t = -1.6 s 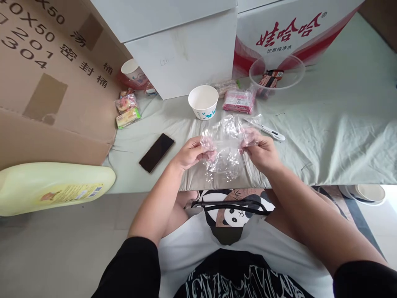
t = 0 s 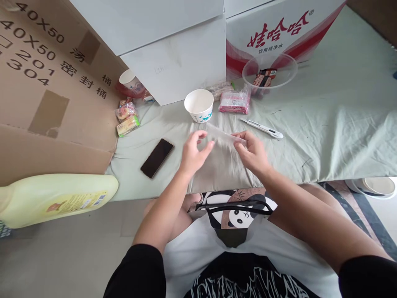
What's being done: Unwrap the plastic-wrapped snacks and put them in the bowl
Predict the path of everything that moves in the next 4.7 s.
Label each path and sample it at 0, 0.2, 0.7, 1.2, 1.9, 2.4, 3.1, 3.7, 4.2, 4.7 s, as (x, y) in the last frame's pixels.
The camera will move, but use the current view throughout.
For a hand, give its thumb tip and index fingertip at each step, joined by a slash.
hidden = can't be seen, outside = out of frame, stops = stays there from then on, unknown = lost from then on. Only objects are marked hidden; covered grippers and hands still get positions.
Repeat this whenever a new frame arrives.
clear plastic wrap: (222, 136) (224, 140) (187, 103) hidden hidden hidden hidden hidden hidden hidden
pink snack packets: (234, 102) (234, 102) (234, 102) (234, 102) (241, 102) (239, 122) (191, 133) (205, 133) (197, 135) (206, 146)
clear plastic wrap: (235, 100) (235, 100) (235, 100) (235, 100) (243, 101) (241, 120) (192, 133) (205, 133) (199, 134) (214, 148)
white utility knife: (263, 128) (263, 128) (263, 128) (263, 128) (263, 128) (263, 128) (254, 127) (215, 140) (243, 131) (259, 126)
left hand: (211, 141)/(206, 135) (228, 149)/(225, 138) (189, 107)/(182, 110) (217, 95)/(212, 89) (241, 101)/(235, 95) (240, 121)/(233, 114) (192, 137)/(187, 137) (206, 146)/(205, 140) (197, 139)/(178, 126) (184, 139)/(181, 137)
right hand: (234, 143)/(236, 144) (224, 152)/(230, 154) (237, 135)/(236, 138) (241, 124)/(239, 128) (254, 117)/(253, 120) (248, 129)/(250, 112) (251, 130)/(253, 122) (214, 146)/(219, 144) (241, 135)/(243, 129) (231, 146)/(227, 148)

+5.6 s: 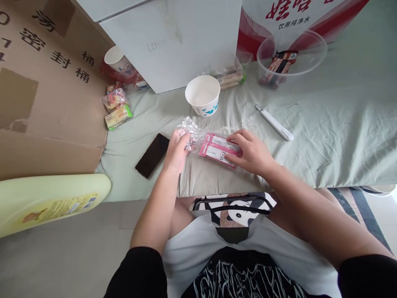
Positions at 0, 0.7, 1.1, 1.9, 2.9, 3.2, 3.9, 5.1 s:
pink snack packets: (220, 149) (222, 148) (223, 145) (308, 68) (280, 61) stops
clear plastic wrap: (200, 137) (222, 150) (217, 161) (190, 131) (198, 152) (218, 141) (214, 142) (227, 172)
left hand: (188, 132)/(185, 135) (213, 154)/(206, 164) (200, 142)/(197, 151) (176, 131)/(176, 138) (187, 139)/(187, 157) (193, 134)/(196, 134) (178, 128)/(183, 138) (192, 131)/(190, 140)
right hand: (226, 154)/(225, 142) (217, 178)/(214, 181) (222, 154)/(230, 133) (291, 85)/(349, 19) (220, 155)/(218, 133) (245, 128)/(245, 137) (257, 124)/(259, 114) (265, 122)/(249, 129)

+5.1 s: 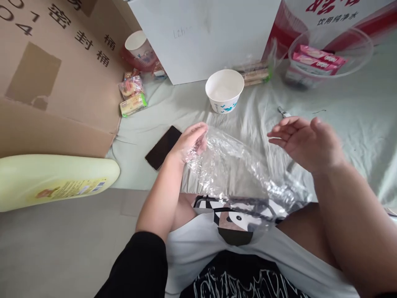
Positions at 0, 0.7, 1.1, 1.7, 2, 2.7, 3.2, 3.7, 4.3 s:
clear plastic wrap: (242, 172) (236, 143) (237, 144) (241, 145) (236, 141) (253, 128) (231, 84) hidden hidden
left hand: (210, 125)/(206, 134) (227, 138)/(231, 132) (218, 140)/(222, 143) (229, 145)/(225, 138) (226, 139)/(218, 138) (247, 120)/(241, 119) (238, 86)/(241, 80) (233, 87)/(239, 83) (251, 88)/(254, 72)
right hand: (299, 123)/(274, 129) (241, 146)/(241, 134) (260, 136)/(260, 140) (255, 135)/(257, 119) (249, 140)/(251, 143) (258, 137)/(261, 124) (289, 116)/(284, 106) (292, 115)/(281, 114) (294, 110)/(283, 112)

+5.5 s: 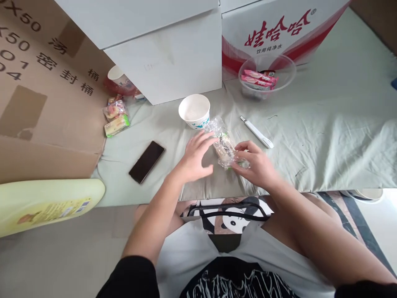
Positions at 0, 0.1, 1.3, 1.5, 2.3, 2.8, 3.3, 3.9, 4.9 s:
green-ended snack packets: (223, 147) (223, 146) (208, 162) (207, 150) (206, 144) (205, 142) (211, 149) (217, 158) (215, 160)
clear plastic wrap: (221, 142) (221, 141) (209, 159) (208, 149) (208, 142) (206, 140) (209, 146) (213, 155) (199, 152)
white utility knife: (257, 132) (257, 132) (257, 132) (257, 132) (253, 129) (217, 142) (248, 134) (256, 137) (256, 137)
left hand: (216, 166)/(224, 144) (219, 173)/(222, 149) (214, 163)/(210, 142) (210, 153)/(212, 144) (205, 154)/(213, 148) (205, 151)/(211, 145) unknown
right hand: (230, 162)/(232, 165) (227, 162)/(230, 166) (220, 158)/(216, 149) (216, 160)/(222, 137) (253, 136)/(253, 134) (218, 149)/(218, 156) (249, 141)/(251, 137) (235, 158)/(231, 161) (217, 169)/(209, 148)

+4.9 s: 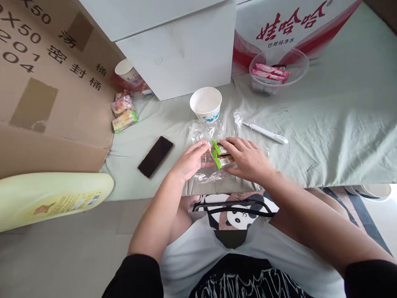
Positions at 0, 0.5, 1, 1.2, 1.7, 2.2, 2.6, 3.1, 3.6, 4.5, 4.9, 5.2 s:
green-ended snack packets: (226, 154) (265, 125) (274, 81) (277, 67) stops
clear plastic wrap: (211, 145) (216, 145) (221, 141) (217, 142) (194, 146) (202, 148) (198, 145) (200, 142) (209, 146) (218, 162) (223, 167) (202, 149)
left hand: (212, 144)/(208, 151) (198, 135)/(193, 143) (202, 137)/(198, 144) (201, 138)/(196, 144) (190, 147)/(187, 155) (180, 139)/(177, 146) (174, 138)/(173, 144) (177, 137)/(176, 139) (195, 165)/(203, 161) (193, 158)/(186, 144) (205, 167)/(199, 169) (194, 143)/(186, 152)
right hand: (227, 163)/(220, 142) (251, 129)/(249, 122) unknown

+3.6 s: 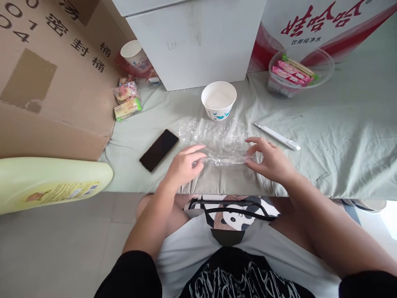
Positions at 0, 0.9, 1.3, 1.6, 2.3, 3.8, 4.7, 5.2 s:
clear plastic wrap: (218, 145) (225, 162) (230, 168) (212, 147) (221, 151) (224, 146) (224, 136) (218, 109)
left hand: (201, 163)/(210, 159) (200, 156)/(193, 140) (212, 166)/(205, 168) (205, 141)/(194, 148) (218, 144)/(205, 132) (219, 142)/(214, 144) (198, 141)/(199, 137) (212, 111)/(220, 104)
right hand: (248, 158)/(246, 149) (258, 153)/(258, 130) (258, 153)/(258, 131) (247, 151)/(253, 126) (246, 156)/(236, 148) (236, 141)/(235, 140) (239, 148)/(241, 143) (265, 128)/(257, 131)

